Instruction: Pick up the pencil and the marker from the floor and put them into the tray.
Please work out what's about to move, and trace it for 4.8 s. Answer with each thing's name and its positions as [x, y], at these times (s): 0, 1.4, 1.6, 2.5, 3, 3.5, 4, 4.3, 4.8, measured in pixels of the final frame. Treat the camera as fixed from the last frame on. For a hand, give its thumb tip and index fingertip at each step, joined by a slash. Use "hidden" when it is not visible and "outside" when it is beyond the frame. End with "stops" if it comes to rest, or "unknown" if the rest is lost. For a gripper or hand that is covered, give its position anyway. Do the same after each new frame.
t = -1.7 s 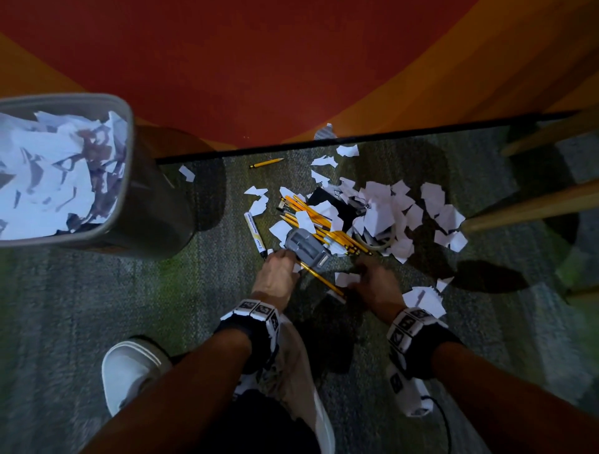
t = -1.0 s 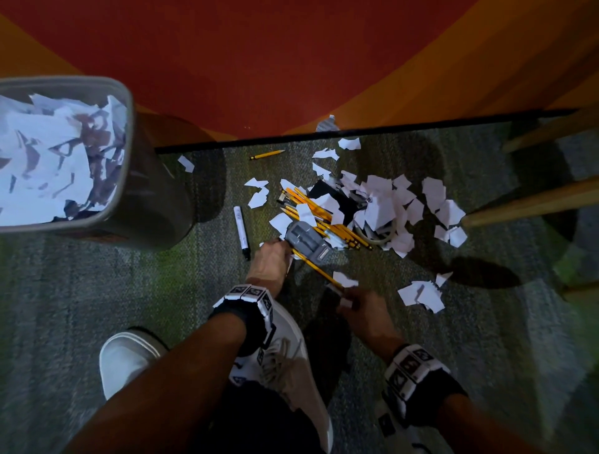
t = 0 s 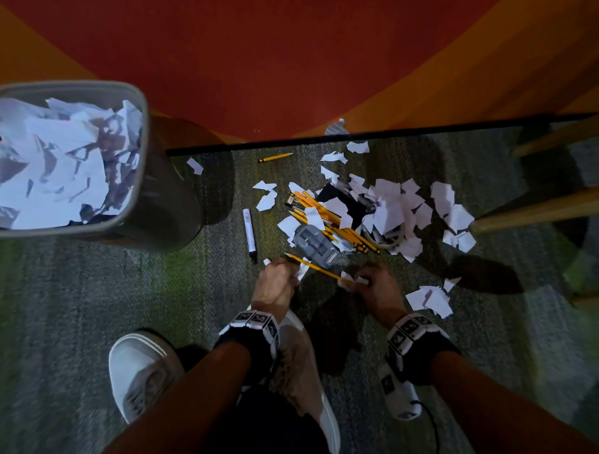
handful of white paper scraps: [350, 281] [288, 286] [285, 284] [135, 117] [25, 103] hidden hidden hidden hidden
handful of white paper scraps: [301, 271] [271, 271] [260, 278] [69, 172] outside hidden hidden hidden hidden
left hand: [293, 282]/[296, 283] [266, 272]/[269, 270] [255, 278]/[259, 276] [60, 167]/[57, 201] outside [95, 96]/[106, 48] [293, 200]/[295, 198] [316, 208]/[321, 207] [320, 223]/[329, 215]
right hand: [341, 279]/[360, 292] [290, 290]/[289, 277] [295, 285]/[288, 266] [147, 145]/[145, 133] [67, 134]/[35, 81] [221, 143]/[201, 104] [386, 217]/[382, 209] [378, 234]/[383, 241] [344, 242]/[348, 251]

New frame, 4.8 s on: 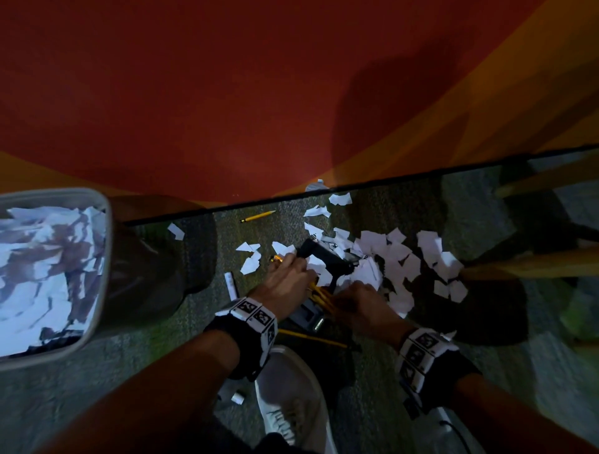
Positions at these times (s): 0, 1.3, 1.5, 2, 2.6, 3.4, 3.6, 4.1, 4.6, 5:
long yellow pencil: [298, 274] [162, 290] [168, 304] [71, 340] stops
flat black box with red edge: [325, 259] [316, 259] [313, 261] [311, 260] [205, 292] [169, 301] stops
bunch of yellow pencils: [319, 296] [319, 296] [319, 296] [319, 296] [290, 277] [287, 281] [233, 304] [185, 292] [200, 293] [200, 293]
bunch of yellow pencils: [287, 297] [287, 297] [287, 297] [287, 297] [287, 297] [287, 297] [289, 291] [292, 281] [287, 282] [243, 282]
left hand: [306, 288]/[314, 277] [207, 307]/[204, 306] [209, 312]/[197, 316] [249, 300]/[249, 292] [219, 301]/[210, 292] [261, 294]/[261, 292] [259, 284]/[267, 285] [208, 304]/[204, 297] [210, 297]/[210, 283] [259, 286]/[267, 287]
right hand: [331, 308]/[336, 316] [323, 273]/[333, 263] [322, 280]/[329, 269] [317, 272]/[330, 255] [304, 287]/[304, 286] [295, 285]/[286, 286] [251, 308]/[244, 306] [308, 286]/[311, 278] [302, 292]/[312, 295] [252, 294]/[262, 303]

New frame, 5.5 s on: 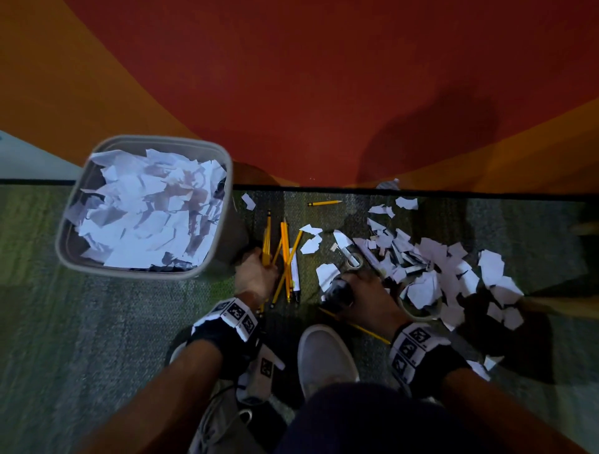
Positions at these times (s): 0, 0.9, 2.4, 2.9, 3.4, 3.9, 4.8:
bunch of yellow pencils: [267, 249] [281, 259] stops
gray stapler: [338, 294] [268, 271] hidden hidden hidden hidden hidden
handful of white paper scraps: [311, 240] [311, 240] [314, 237] [316, 235] [318, 221] [306, 236] [321, 211]
handful of white paper scraps: hidden hidden [340, 240] [339, 238] [334, 238] [317, 221] [343, 168]
left hand: [275, 268]/[273, 262] [272, 272]/[268, 247] [311, 249]/[309, 234] [312, 241]/[310, 236] [316, 233]/[323, 233] [298, 242]/[307, 239] [331, 220]/[322, 226]
right hand: [333, 314]/[341, 288] [356, 281]/[349, 282] [343, 243]/[344, 234] [343, 235]/[342, 234] [342, 239]/[338, 238] [324, 227]/[312, 218] [335, 181]/[335, 176]

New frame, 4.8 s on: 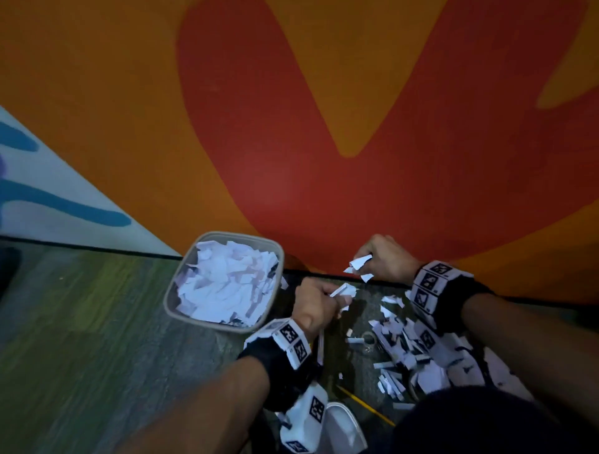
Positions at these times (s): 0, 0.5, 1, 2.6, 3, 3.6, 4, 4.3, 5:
handful of white paper scraps: [343, 293] [200, 264] [191, 270] hidden hidden hidden hidden hidden hidden
handful of white paper scraps: [359, 265] [269, 252] [236, 258] hidden hidden hidden hidden hidden hidden
small white paper scrap: [284, 283] [284, 283] [284, 283] [284, 283] [284, 283] [297, 279] [340, 301] [361, 307] [384, 322]
left hand: [350, 301]/[343, 304] [212, 272]/[201, 278] [202, 290]/[203, 273] [316, 313]/[317, 311] unknown
right hand: [354, 273]/[354, 270] [265, 265]/[271, 263] [234, 273]/[235, 248] [366, 318]/[369, 319] [348, 313]/[352, 319] [352, 330]/[349, 326] [375, 311]/[372, 314] [386, 315]/[388, 301] [403, 312]/[402, 313]

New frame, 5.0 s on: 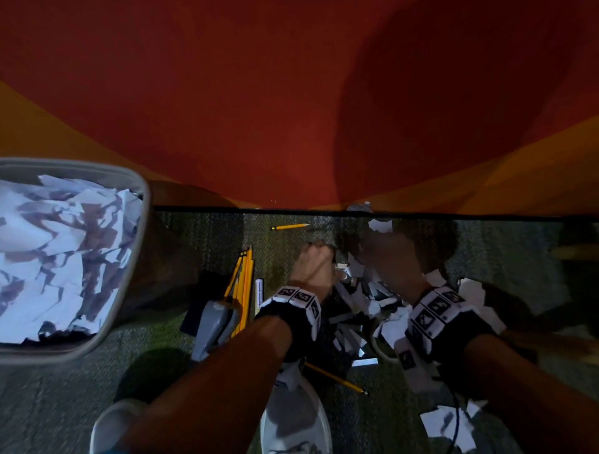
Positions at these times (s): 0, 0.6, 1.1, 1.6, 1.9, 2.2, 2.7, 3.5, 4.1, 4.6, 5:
white marker with black cap: [259, 301] [259, 301] [259, 301] [259, 301] [259, 301] [259, 301] [259, 301] [269, 293] [278, 310] stops
small white paper scrap: [341, 269] [322, 265] [292, 266] outside hidden hidden hidden hidden hidden hidden hidden
handful of white paper scraps: hidden hidden [329, 245] [107, 184] [77, 180] hidden hidden hidden hidden hidden hidden
tiny white paper scrap: [286, 339] [286, 339] [286, 339] [286, 339] [286, 339] [286, 339] [286, 339] [286, 339] [298, 316] [310, 293] [209, 244]
left hand: [341, 269]/[329, 262] [323, 267]/[327, 266] [300, 276]/[295, 271] outside outside outside [136, 249]/[147, 261] [270, 304]/[262, 294] [254, 295]/[260, 295] [271, 287]/[277, 293] [163, 281]/[160, 291]
right hand: [366, 251]/[364, 253] [355, 272]/[352, 264] [330, 248]/[335, 252] [40, 203]/[47, 193] [23, 193]/[23, 178] [133, 178]/[96, 169] [228, 246]/[216, 260] [293, 350]/[294, 343] [291, 338]/[291, 338] [313, 296]/[316, 302] [212, 245]/[200, 240]

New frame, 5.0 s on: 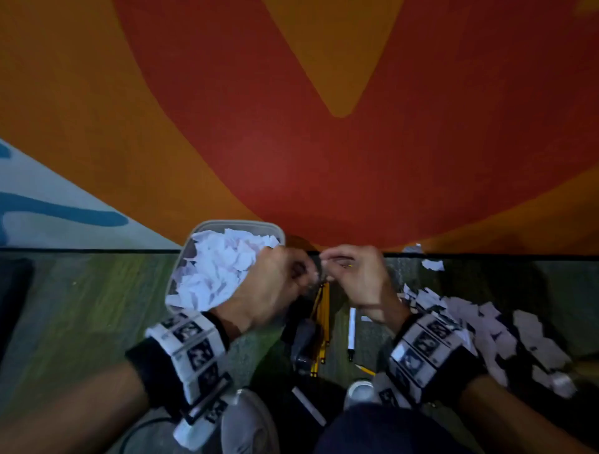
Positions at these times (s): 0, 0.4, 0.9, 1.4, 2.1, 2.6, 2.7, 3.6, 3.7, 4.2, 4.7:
handful of white paper scraps: hidden hidden hidden [466, 348] [458, 329] [440, 295] [434, 292] [400, 276] [399, 275] [391, 245] [203, 232]
handful of white paper scraps: hidden hidden hidden [467, 310] [467, 310] [455, 307] [457, 304] [422, 294] [420, 293] [446, 263] [277, 233]
left hand: [306, 277]/[307, 280] [214, 239]/[217, 232] [298, 225]/[297, 229] [415, 313]/[414, 308] [458, 350]/[460, 317] [435, 304]/[433, 303] [427, 299]/[427, 300] [399, 284]/[391, 276] [398, 283]/[389, 273] [385, 254]/[381, 252] [218, 246]/[212, 240]
right hand: [324, 263]/[318, 260] [263, 232]/[250, 224] [320, 255]/[316, 239] [507, 355]/[506, 349] [456, 335]/[459, 341] [463, 304]/[480, 296] [444, 302]/[464, 289] [422, 302]/[421, 295] [421, 304]/[422, 297] [443, 275]/[444, 272] [275, 245]/[270, 244]

